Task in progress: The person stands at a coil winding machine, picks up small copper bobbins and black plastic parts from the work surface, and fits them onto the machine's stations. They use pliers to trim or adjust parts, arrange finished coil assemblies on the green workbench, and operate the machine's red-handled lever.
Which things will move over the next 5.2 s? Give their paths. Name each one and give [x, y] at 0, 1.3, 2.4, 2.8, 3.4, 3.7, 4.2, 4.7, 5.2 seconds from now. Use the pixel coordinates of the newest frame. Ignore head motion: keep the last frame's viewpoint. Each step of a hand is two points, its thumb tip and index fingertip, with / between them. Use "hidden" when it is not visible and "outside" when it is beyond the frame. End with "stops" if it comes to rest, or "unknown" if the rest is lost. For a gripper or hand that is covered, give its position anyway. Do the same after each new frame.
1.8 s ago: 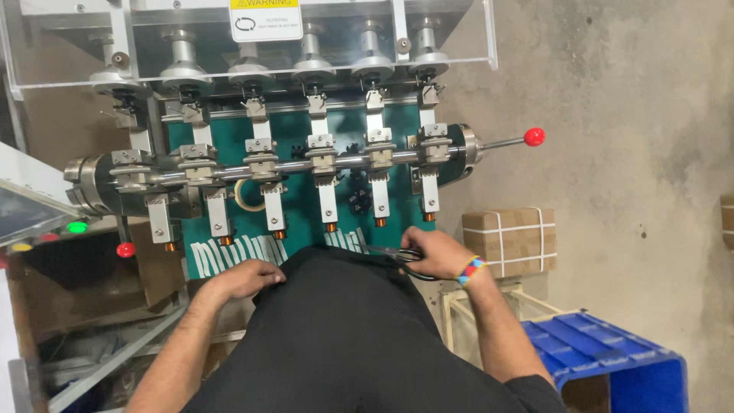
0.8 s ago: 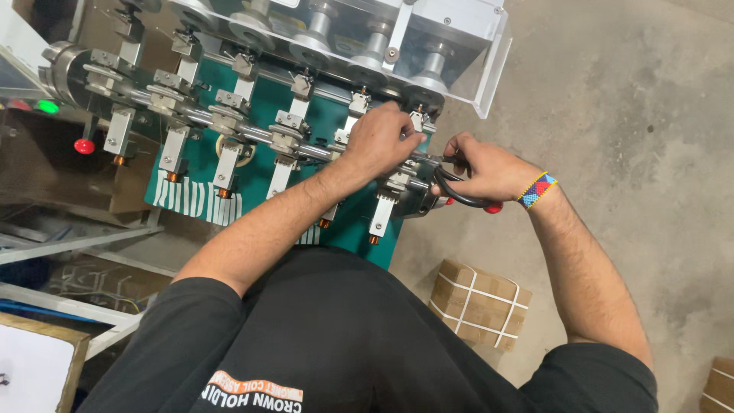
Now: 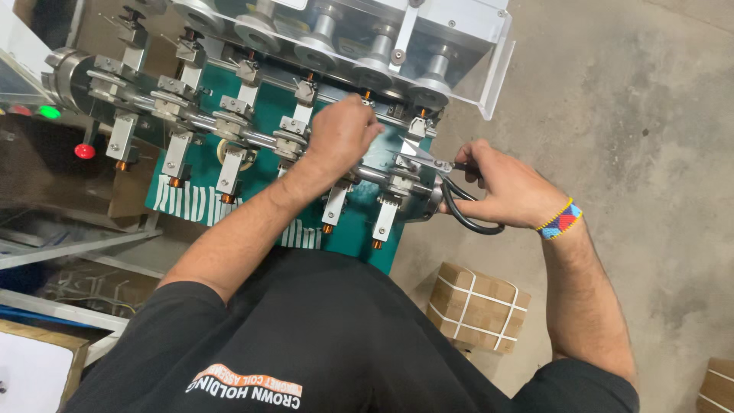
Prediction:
black-handled scissors: [454, 181] [330, 159] [267, 122] [220, 104] [158, 92] [127, 93] [89, 78] [227, 245] [345, 245]
left hand: [383, 130]/[371, 128] [301, 115]/[286, 116] [234, 78]/[222, 77] [128, 37]/[118, 42] [109, 31]/[108, 32] [75, 22]/[69, 21] [62, 20]/[52, 21] [58, 20]/[54, 20] [114, 91]/[118, 94]
right hand: [443, 212]/[464, 166] [316, 173]/[330, 132] [238, 135]/[255, 99] [178, 118]/[208, 75] [112, 100]/[129, 63] [63, 97]/[91, 50] [39, 76]/[59, 36] [199, 235]/[210, 223] [339, 232]/[356, 221]

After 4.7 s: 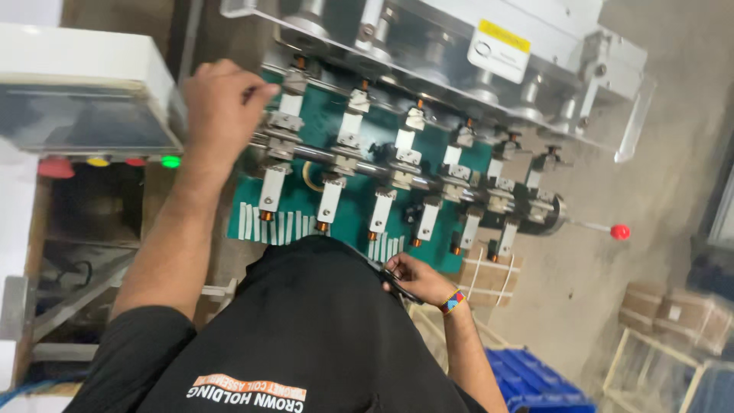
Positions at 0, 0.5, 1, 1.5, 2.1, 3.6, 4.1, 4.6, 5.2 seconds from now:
black-handled scissors: [393, 281] [446, 252] [450, 241] [454, 231] stops
copper coil on black bobbin: [494, 258] [494, 258] [494, 258] [494, 258] [459, 284] [438, 284] [466, 290] [428, 278] [414, 285]
white tape strip: [400, 245] [400, 245] [400, 245] [400, 245] [400, 245] [400, 245] [400, 245] [400, 245] [389, 283]
left hand: [272, 92]/[263, 90] [414, 191]/[408, 190] [554, 290]/[551, 263] [483, 285]/[483, 282] [473, 342]/[482, 332] [453, 310]/[455, 291] [484, 313]/[483, 299] [451, 301]/[441, 285] [428, 310]/[431, 290]
right hand: [390, 282]/[388, 268] [455, 246]/[472, 236] [438, 298]/[437, 291] [507, 296]/[502, 284] [481, 291]/[467, 300] [479, 348]/[474, 345] [485, 326]/[476, 336] [441, 277]/[446, 261] [432, 315]/[431, 306]

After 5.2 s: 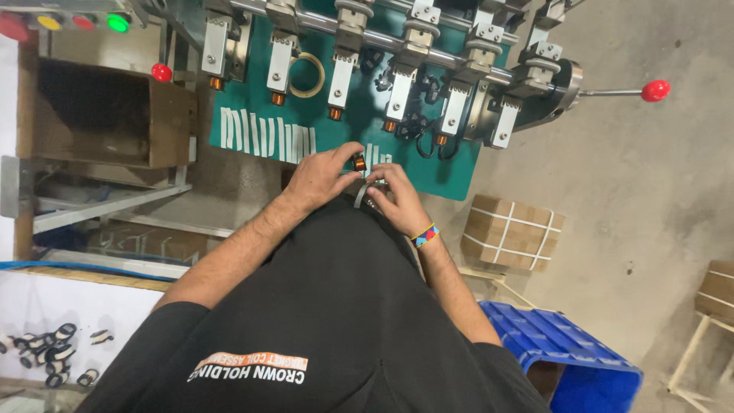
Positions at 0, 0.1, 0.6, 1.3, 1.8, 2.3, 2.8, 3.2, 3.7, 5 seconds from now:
copper coil on black bobbin: [359, 162] [359, 162] [344, 153] [379, 169] [418, 184] [438, 185] [431, 167] stops
copper coil on black bobbin: [442, 139] [442, 139] [442, 139] [442, 139] [442, 139] [442, 139] [442, 139] [436, 149] [362, 149] [367, 175]
white tape strip: [361, 194] [362, 188] [357, 172] [379, 175] hidden hidden hidden hidden hidden hidden
left hand: [360, 175]/[360, 147] [357, 175]/[361, 146] [339, 161]/[341, 140] [372, 175]/[382, 165] [412, 192]/[426, 159] [454, 143]/[449, 123] [424, 169]/[429, 165] [397, 193]/[406, 182] [361, 157]/[367, 139] [369, 184]/[359, 169]
right hand: [372, 189]/[372, 178] [364, 183]/[366, 170] [353, 198]/[349, 204] [396, 181]/[398, 179] [431, 199]/[433, 179] [433, 188]/[440, 179] [456, 164]/[451, 156] [445, 141]/[428, 153] [380, 165]/[362, 184] [396, 159]/[399, 144]

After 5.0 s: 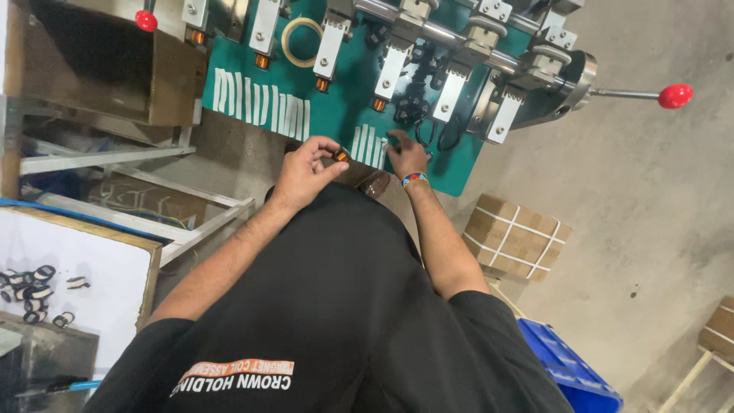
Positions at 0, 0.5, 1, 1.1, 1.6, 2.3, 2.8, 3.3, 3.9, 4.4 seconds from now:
copper coil on black bobbin: [341, 156] [349, 143] [347, 151] [349, 151] [357, 151] [388, 168] [405, 187] [421, 155] [413, 159] [413, 159]
copper coil on black bobbin: [380, 104] [380, 104] [380, 104] [380, 104] [380, 104] [380, 104] [380, 104] [380, 104] [375, 107] [339, 152]
white tape strip: [383, 153] [358, 175] [343, 175] [347, 156] [360, 161] hidden hidden hidden hidden hidden
left hand: [342, 166]/[335, 149] [350, 158]/[351, 131] [334, 161]/[346, 145] [329, 154]/[338, 134] [342, 155]/[352, 144] [385, 179]/[401, 155] [398, 196]/[420, 165] [394, 80]/[390, 59] [340, 146]/[345, 143] [328, 155]/[346, 139]
right hand: [384, 145]/[390, 129] [375, 163]/[371, 161] [352, 164]/[362, 151] [341, 173]/[338, 174] [367, 162]/[368, 161] [412, 169]/[417, 166] [405, 198]/[410, 183] [412, 162]/[422, 151] [385, 101]/[367, 103] [362, 137]/[345, 170]

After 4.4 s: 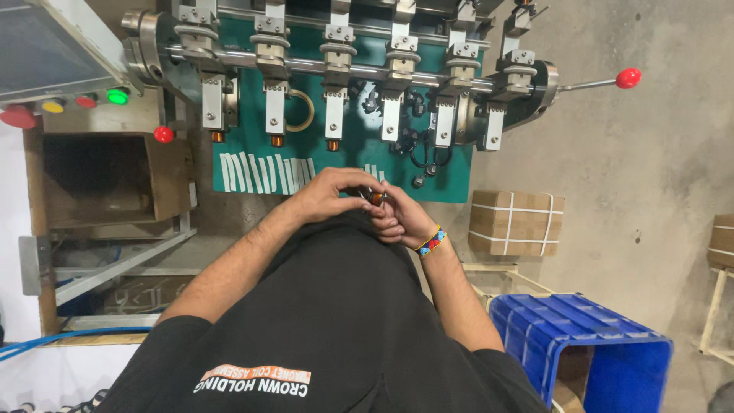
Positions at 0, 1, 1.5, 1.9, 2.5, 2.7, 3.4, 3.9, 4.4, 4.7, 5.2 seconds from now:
copper coil on black bobbin: [375, 197] [415, 180] [370, 192] [361, 188] [367, 176] [382, 181] [418, 200] [428, 199] [411, 174] stops
copper coil on black bobbin: [333, 145] [333, 145] [333, 145] [333, 145] [333, 145] [333, 145] [333, 145] [333, 145] [333, 145] [333, 145] [331, 174]
white tape strip: [382, 176] [382, 176] [382, 176] [368, 209] [372, 179] [386, 193] [426, 204] hidden hidden hidden hidden
left hand: [365, 203]/[377, 185] [413, 188]/[407, 174] [373, 201]/[364, 186] [359, 200]/[360, 172] [369, 187]/[369, 168] [383, 192]/[382, 173] [418, 208]/[424, 193] [420, 210]/[428, 177] [352, 119]/[345, 106] [355, 168]/[360, 160] [312, 192]/[315, 178]
right hand: [387, 179]/[381, 211] [400, 210]/[397, 223] [384, 170]/[384, 161] [368, 204]/[368, 191] [396, 209]/[387, 212] [398, 197]/[394, 208] [440, 199]/[439, 194] [436, 212]/[438, 194] [405, 177]/[410, 167] [367, 176]/[368, 164] [340, 163]/[335, 184]

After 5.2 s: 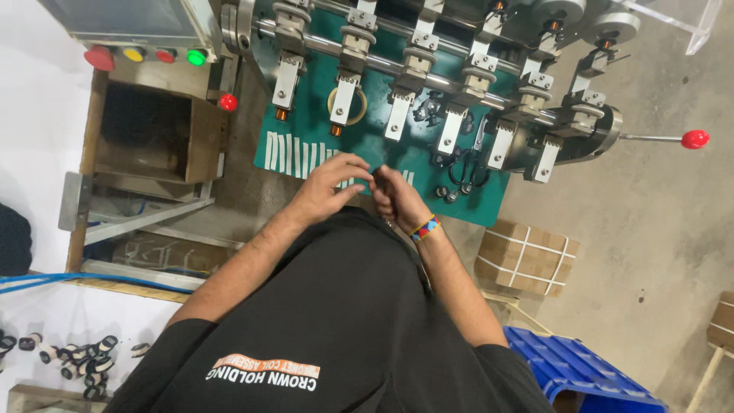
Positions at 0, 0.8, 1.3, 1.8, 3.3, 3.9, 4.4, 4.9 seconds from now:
copper coil on black bobbin: [377, 176] [449, 199] [452, 195] [403, 187] [440, 191] [428, 201] [392, 189] [424, 201]
white tape strip: [411, 178] [411, 178] [411, 178] [411, 178] [431, 199] [413, 197] hidden hidden
left hand: [360, 190]/[366, 177] [444, 210]/[452, 187] [447, 203]/[442, 187] [402, 198]/[394, 181] [438, 201]/[438, 182] [419, 204]/[425, 190] [388, 201]/[397, 156] [373, 147]/[363, 136]
right hand: [388, 167]/[378, 187] [466, 220]/[466, 217] [443, 223]/[436, 237] [414, 183]/[417, 170] [449, 221]/[442, 226] [435, 198]/[436, 190] [399, 183]/[399, 177] [422, 197]/[424, 192]

